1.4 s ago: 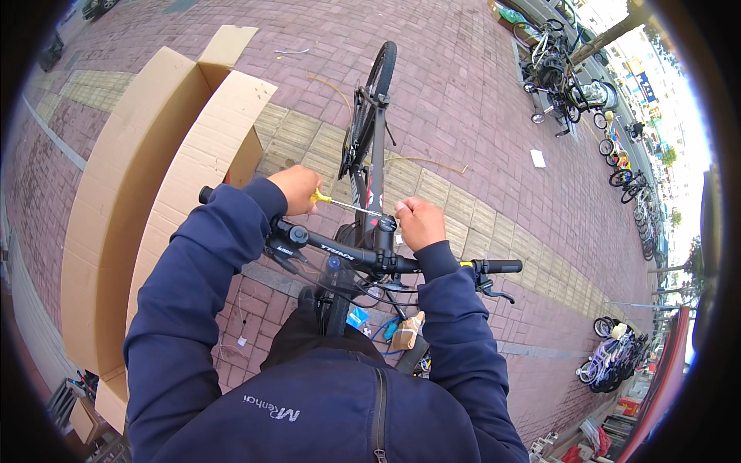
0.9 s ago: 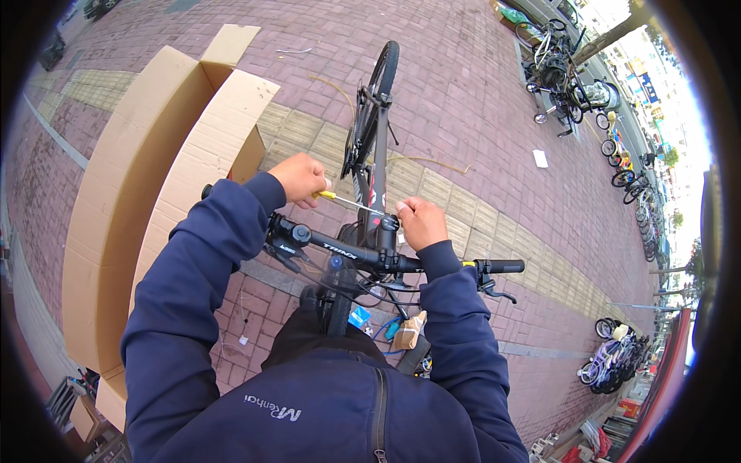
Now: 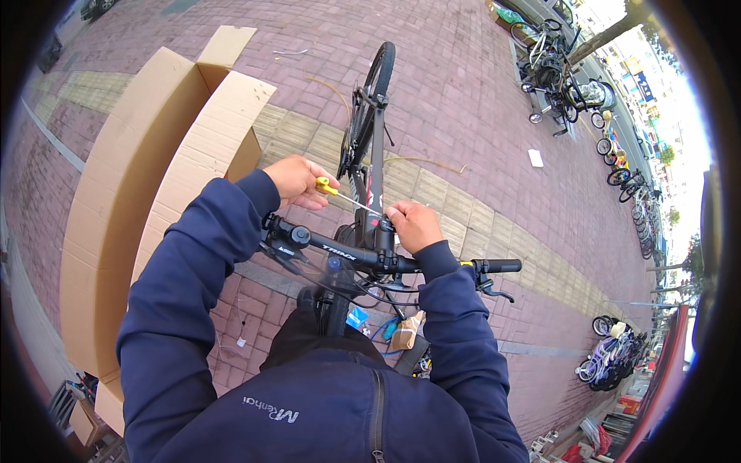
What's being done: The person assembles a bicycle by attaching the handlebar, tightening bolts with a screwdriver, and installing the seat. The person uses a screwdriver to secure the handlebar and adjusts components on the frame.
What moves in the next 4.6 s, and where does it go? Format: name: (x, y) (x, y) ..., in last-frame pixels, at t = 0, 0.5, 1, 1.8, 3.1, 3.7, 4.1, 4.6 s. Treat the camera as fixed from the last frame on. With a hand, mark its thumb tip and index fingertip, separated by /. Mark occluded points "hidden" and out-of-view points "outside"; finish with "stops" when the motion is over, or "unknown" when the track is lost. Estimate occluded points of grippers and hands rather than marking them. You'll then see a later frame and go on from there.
yellow T-handle hex key: (336, 192) (336, 194) (328, 199) (370, 187) (371, 197) (366, 192) stops
left hand: (315, 190)/(335, 184) (324, 180)/(328, 189) (310, 207)/(315, 197) (367, 202)/(358, 194) (355, 189)/(355, 195) (329, 170)/(349, 176) (369, 196)/(365, 196) (373, 204)/(371, 211)
right hand: (390, 209)/(390, 214) (389, 210)/(390, 213) (388, 209)/(389, 212) (379, 154)/(375, 161) (370, 168)/(373, 175) (383, 191)/(382, 189) (379, 165)/(378, 173) (367, 183)/(368, 191)

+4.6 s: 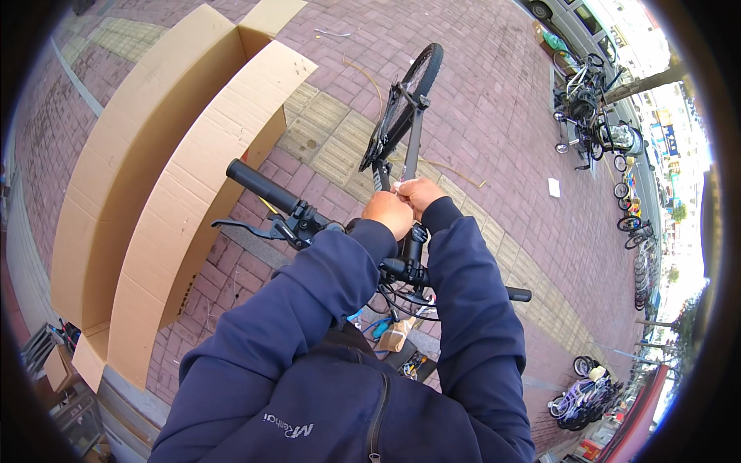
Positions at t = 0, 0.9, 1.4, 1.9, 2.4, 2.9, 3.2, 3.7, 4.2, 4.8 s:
yellow T-handle hex key: (396, 189) (413, 182) (399, 187) (398, 188) (395, 188) (399, 186) (395, 216) (408, 183) (401, 190) (390, 189)
left hand: (399, 206)/(395, 211) (397, 190)/(395, 188) (395, 194)/(389, 194) (399, 200)/(393, 205) (394, 203)/(394, 212) (391, 198)/(385, 197) (380, 171)/(384, 180) (399, 184)/(403, 192) (396, 203)/(394, 208) (394, 204)/(397, 213)
right hand: (395, 182)/(395, 190) (439, 165)/(440, 164) (430, 161)/(424, 161) (429, 171)/(425, 173) (395, 184)/(393, 197) (403, 164)/(403, 169) (398, 231)/(399, 225) (429, 154)/(427, 155) (405, 172)/(402, 178) (386, 191)/(385, 199)

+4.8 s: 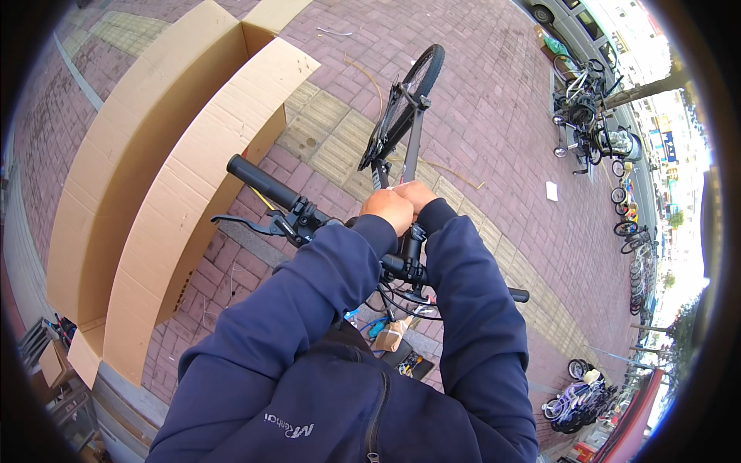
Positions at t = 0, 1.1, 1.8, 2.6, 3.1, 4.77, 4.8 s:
yellow T-handle hex key: (390, 189) (391, 187) (402, 189) (392, 202) (389, 204) (485, 299) (490, 318)
black mountain bicycle: (401, 223) (401, 223) (401, 223) (394, 221) (395, 224) (421, 221) (413, 218)
left hand: (395, 204)/(397, 213) (397, 206)/(397, 217) (391, 187)/(387, 197) (407, 254)/(389, 258) (409, 245)/(383, 253) (432, 246)/(441, 211) (421, 237)/(426, 207)
right hand: (386, 191)/(385, 198) (389, 186)/(386, 191) (407, 164)/(401, 161) (407, 156)/(400, 154) (403, 159)/(401, 166) (468, 304)/(480, 288) (475, 324)/(483, 312)

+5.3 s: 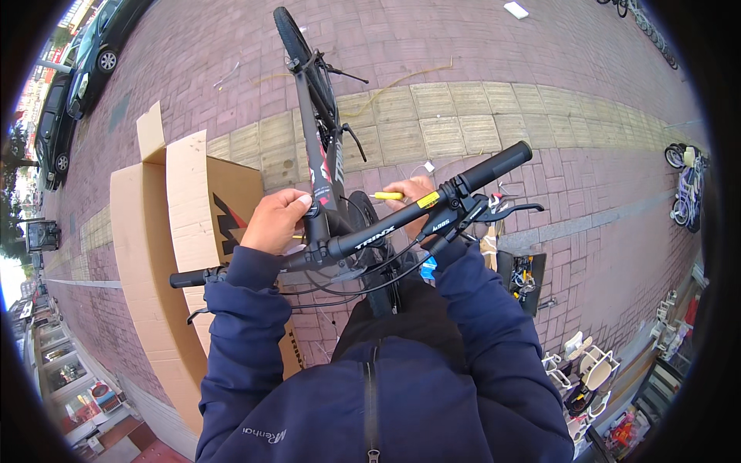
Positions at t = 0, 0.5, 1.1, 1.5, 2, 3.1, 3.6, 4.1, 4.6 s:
yellow T-handle hex key: (390, 196) (343, 204) (340, 186) (335, 204) (341, 202) (349, 186) (340, 187) (334, 182) (344, 189)
right hand: (393, 204)/(392, 193) (344, 208)/(341, 196) (351, 213)/(341, 201) (351, 212)/(338, 199) (340, 211)/(335, 198) (346, 201)/(346, 187) (344, 202)/(340, 184) (333, 192)/(324, 178) (330, 210)/(323, 168)

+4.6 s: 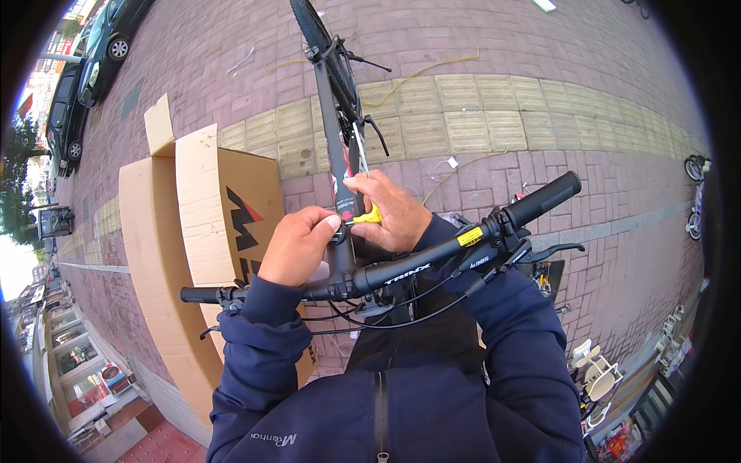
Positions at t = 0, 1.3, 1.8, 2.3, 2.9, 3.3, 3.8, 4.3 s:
yellow T-handle hex key: (369, 206) (368, 220) (358, 209) (358, 212) (370, 216) (365, 225) stops
right hand: (353, 229)/(347, 181) (360, 251)/(372, 220) (366, 223)/(364, 219) (364, 218)/(367, 213) (364, 226)/(373, 218) (361, 231)/(371, 223) (360, 224)/(368, 217) (359, 231)/(366, 224)

